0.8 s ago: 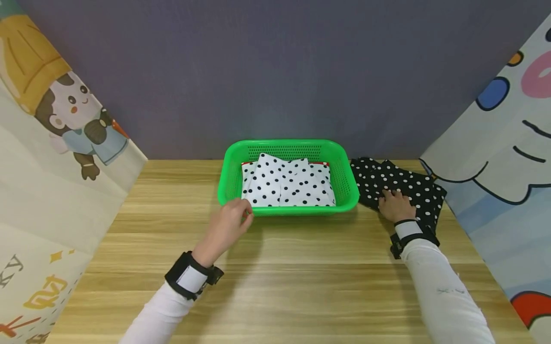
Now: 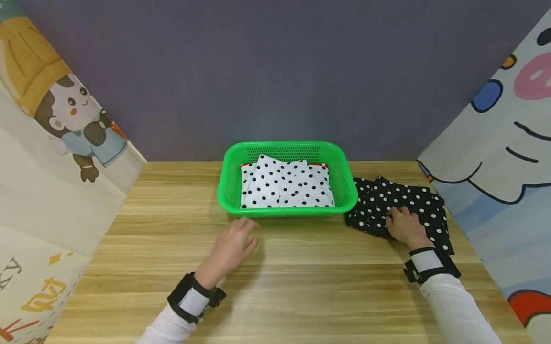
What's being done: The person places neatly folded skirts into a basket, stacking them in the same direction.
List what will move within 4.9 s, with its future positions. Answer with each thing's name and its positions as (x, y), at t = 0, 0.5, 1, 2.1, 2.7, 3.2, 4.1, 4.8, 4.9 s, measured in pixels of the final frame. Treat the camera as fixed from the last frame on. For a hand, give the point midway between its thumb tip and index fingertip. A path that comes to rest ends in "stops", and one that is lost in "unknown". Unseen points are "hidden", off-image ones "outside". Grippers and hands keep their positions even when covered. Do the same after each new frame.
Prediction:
black skirt with white polka dots: (399, 209) (400, 226) (402, 245) (365, 261) (331, 261) (312, 261) (293, 262) (289, 264) (289, 264)
left hand: (259, 235) (262, 241) (269, 249) (302, 270) (307, 277) (286, 279) (267, 280) (257, 265) (256, 261)
right hand: (394, 218) (397, 237) (403, 259) (364, 275) (330, 277) (314, 277) (331, 265) (330, 256) (332, 253)

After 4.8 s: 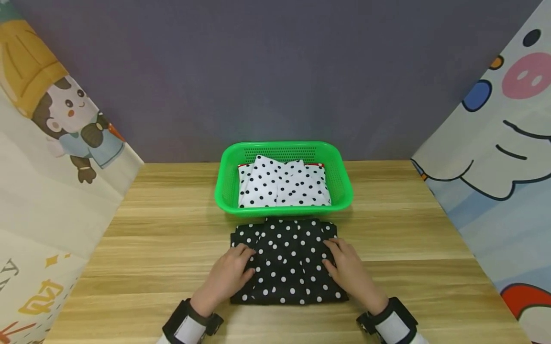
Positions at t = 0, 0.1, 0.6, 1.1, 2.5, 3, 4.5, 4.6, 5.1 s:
black skirt with white polka dots: (287, 261) (287, 261) (288, 261) (287, 261) (287, 262) (289, 263) (291, 228) (291, 227) (289, 214)
left hand: (255, 264) (254, 259) (247, 251) (247, 253) (247, 256) (247, 257) (246, 228) (246, 225) (247, 211)
right hand: (328, 253) (329, 250) (335, 245) (334, 245) (334, 248) (338, 248) (341, 213) (341, 210) (337, 196)

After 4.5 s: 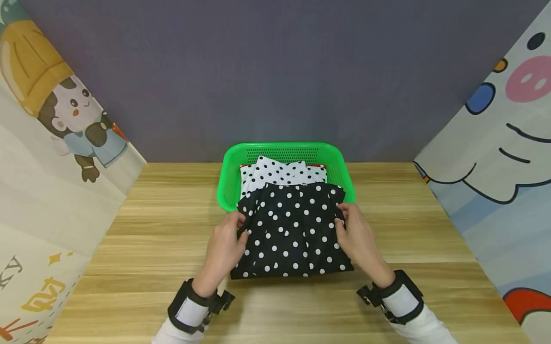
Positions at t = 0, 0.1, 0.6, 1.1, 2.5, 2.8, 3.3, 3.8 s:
black skirt with white polka dots: (292, 229) (292, 227) (291, 215) (291, 200) (290, 172) (290, 172) (287, 178) (287, 181)
left hand: (247, 228) (247, 225) (249, 212) (250, 194) (252, 162) (251, 164) (253, 170) (252, 170)
right hand: (343, 215) (342, 212) (339, 198) (338, 183) (330, 153) (329, 154) (324, 163) (322, 168)

